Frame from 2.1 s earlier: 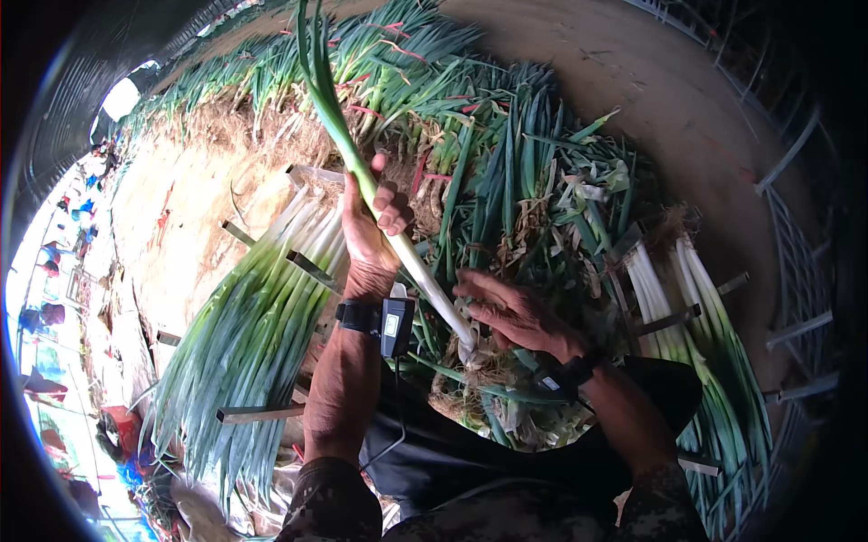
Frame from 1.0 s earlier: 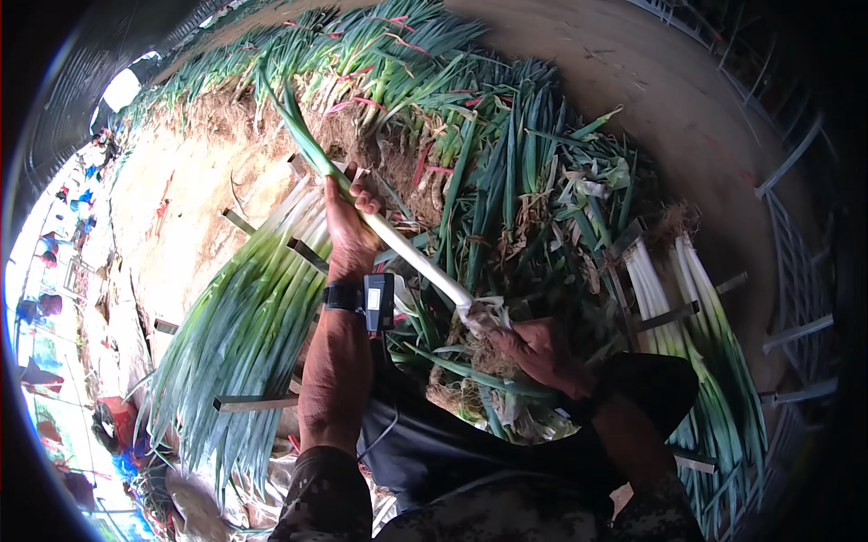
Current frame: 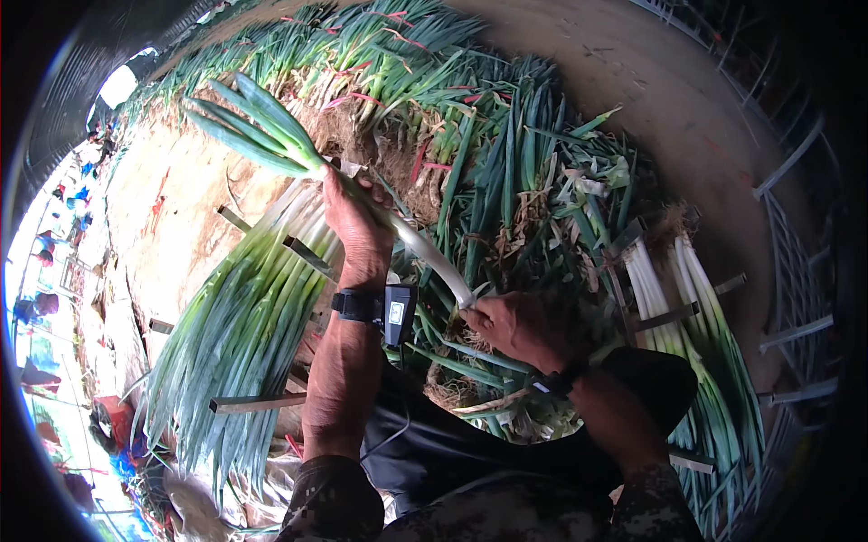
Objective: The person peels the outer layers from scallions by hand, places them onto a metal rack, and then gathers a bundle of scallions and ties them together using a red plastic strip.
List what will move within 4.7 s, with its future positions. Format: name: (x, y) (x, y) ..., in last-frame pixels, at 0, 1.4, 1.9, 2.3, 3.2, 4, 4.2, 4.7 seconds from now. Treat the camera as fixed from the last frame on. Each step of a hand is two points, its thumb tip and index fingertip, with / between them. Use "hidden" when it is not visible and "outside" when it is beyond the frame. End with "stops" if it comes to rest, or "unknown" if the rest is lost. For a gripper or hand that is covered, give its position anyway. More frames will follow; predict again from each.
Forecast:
slender scallion with curved white stem: (342, 184) (311, 185) (303, 184) (312, 184) (287, 193) (318, 183) (318, 186) (287, 194)
left hand: (324, 169)/(343, 167) (288, 183)/(319, 159) (282, 183)/(315, 153) (292, 181)/(329, 150) (265, 184)/(297, 155) (300, 183)/(333, 157) (296, 186)/(332, 159) (267, 190)/(300, 155)
right hand: (465, 318)/(488, 320) (489, 293)/(486, 292) (505, 299)/(511, 307) (475, 307)/(474, 297) (512, 303)/(516, 302) (465, 293)/(462, 290) (463, 294)/(463, 291) (514, 324)/(514, 320)

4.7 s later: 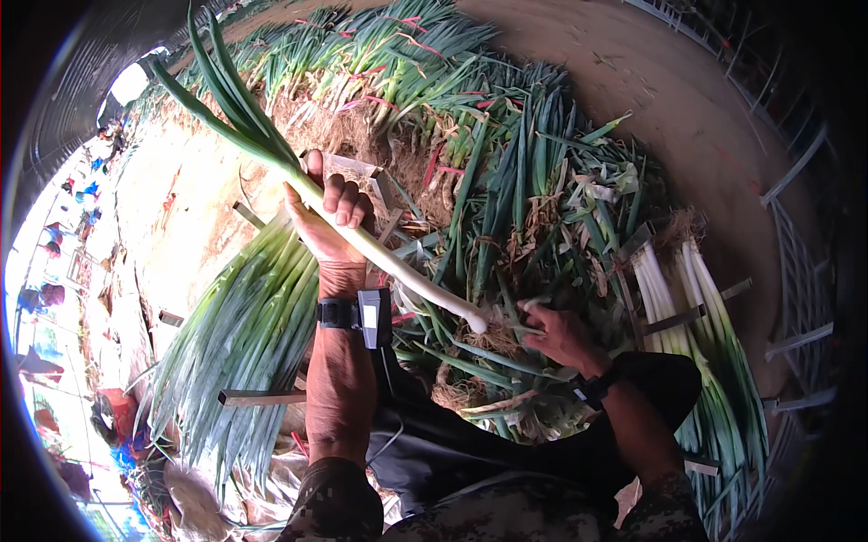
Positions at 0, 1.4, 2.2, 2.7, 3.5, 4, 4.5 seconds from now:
slender scallion with curved white stem: (306, 190) (345, 194) (344, 180) (343, 184) (336, 183) (384, 185) (400, 210)
left hand: (287, 185)/(321, 151) (331, 178)/(347, 182) (334, 180)/(351, 173) (335, 179)/(340, 170) (336, 187)/(356, 181) (359, 181)/(384, 166) (382, 224)/(390, 192)
right hand: (525, 324)/(525, 320) (499, 359)/(505, 355) (470, 334)/(477, 326) (472, 337)/(477, 326) (530, 307)/(531, 285) (491, 358)/(492, 348) (518, 365)/(510, 358)

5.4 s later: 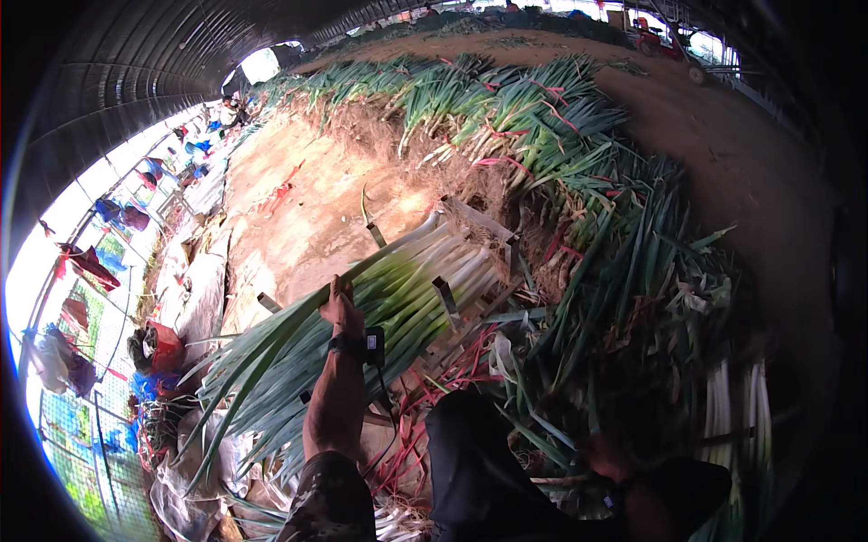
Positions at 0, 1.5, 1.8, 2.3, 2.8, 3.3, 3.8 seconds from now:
slender scallion with curved white stem: (336, 285) (320, 261) (325, 252) (340, 281) (353, 286) (360, 285) (353, 279)
left hand: (330, 276)/(332, 276) (325, 264)/(327, 258) (338, 249)/(340, 243) (349, 283)/(350, 281) (371, 298)/(375, 290) (376, 298)/(378, 294) (358, 287)/(360, 284)
right hand: (577, 454)/(577, 448) (560, 454)/(562, 456) (558, 445)/(554, 448) (564, 447)/(561, 452) (560, 461)/(559, 465) (560, 462)/(559, 458) (571, 460)/(565, 464)

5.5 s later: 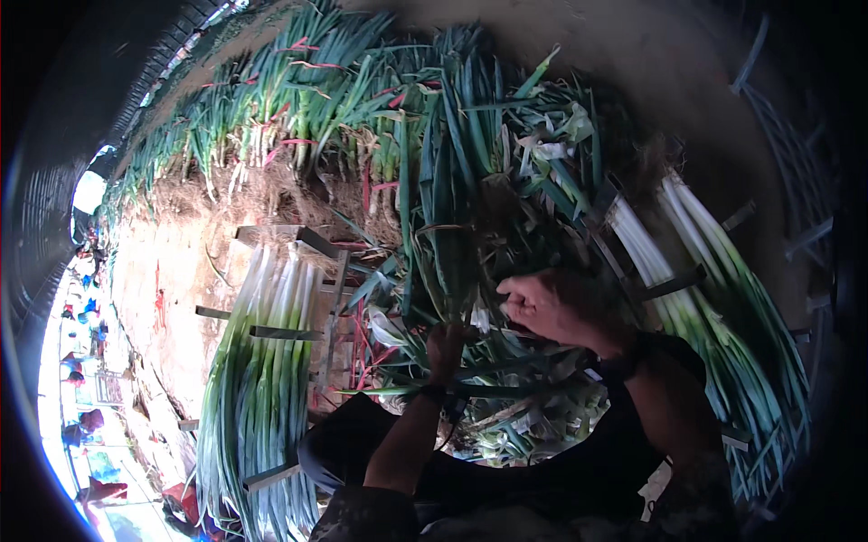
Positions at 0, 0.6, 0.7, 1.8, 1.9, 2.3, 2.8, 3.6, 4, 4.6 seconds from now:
thick scallion with broad leaves: (446, 278) (461, 269) (467, 254) (445, 249) (433, 252) (371, 258) (312, 261) (283, 264) (261, 266) (280, 270)
left hand: (456, 322)/(458, 331) (475, 341)/(477, 326) (464, 305)/(468, 294) (454, 283)/(455, 258) (447, 285)/(448, 259) (382, 277)/(379, 257) (332, 269)/(301, 237) (281, 268)/(276, 243) (257, 277)/(250, 255) (280, 268)/(272, 254)
right hand: (508, 310)/(505, 292) (462, 253)/(465, 226) (469, 252)/(467, 226) (460, 277)/(463, 257) (450, 287)/(449, 259) (434, 335)/(436, 319) (442, 336)/(441, 325) (483, 336)/(492, 329) (516, 342)/(519, 325) (402, 344)/(399, 338)

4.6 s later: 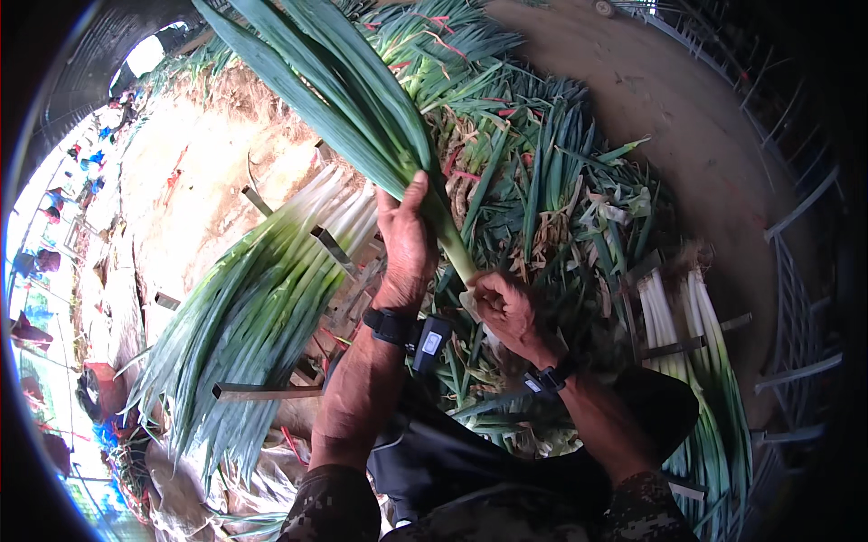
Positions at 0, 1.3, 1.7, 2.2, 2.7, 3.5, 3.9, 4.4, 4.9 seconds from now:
thick scallion with broad leaves: (414, 179) (363, 174) (331, 169) (348, 160) (343, 167) (382, 156) (365, 165) (353, 161) (349, 176)
left hand: (420, 177)/(410, 162) (357, 174)/(384, 183) (323, 168)/(345, 170) (333, 165)/(374, 150) (327, 165)/(356, 153) (364, 159)/(408, 145) (353, 159)/(378, 155) (338, 163)/(378, 146) (323, 174)/(383, 145)
right hand: (480, 298)/(484, 291) (482, 326)/(500, 316) (505, 398)/(517, 392) (479, 317)/(477, 300) (526, 381)/(530, 369) (483, 318)/(488, 307) (491, 367)/(495, 363) (502, 322)/(502, 313) (502, 320)/(504, 317)

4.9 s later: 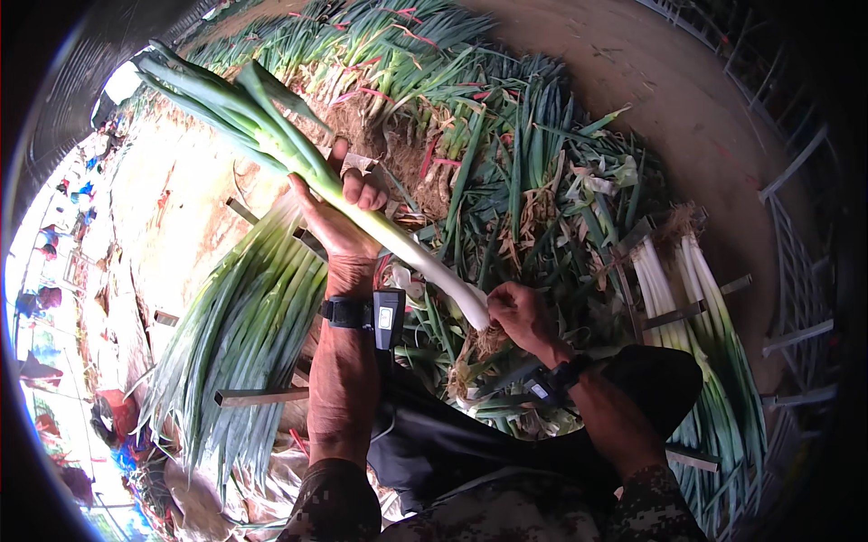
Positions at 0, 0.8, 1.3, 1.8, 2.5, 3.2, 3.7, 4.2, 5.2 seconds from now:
thick scallion with broad leaves: (317, 176) (306, 184) (318, 185) (310, 176) (384, 149) (382, 159) (449, 160) (452, 168) (415, 148)
left hand: (293, 178)/(347, 141) (290, 177)/(330, 153) (299, 177)/(336, 172) (284, 182)/(332, 158) (437, 185)/(446, 175) (378, 171)/(421, 169) (442, 180)/(468, 198) (443, 189)/(475, 197) (468, 247)/(470, 237)
right hand: (490, 302)/(492, 299) (480, 330)/(467, 316) (491, 307)/(488, 307) (497, 314)/(495, 281) (479, 344)/(476, 324) (483, 337)/(487, 322) (476, 303)/(481, 295) (476, 310)/(479, 308) (488, 307)/(494, 314)

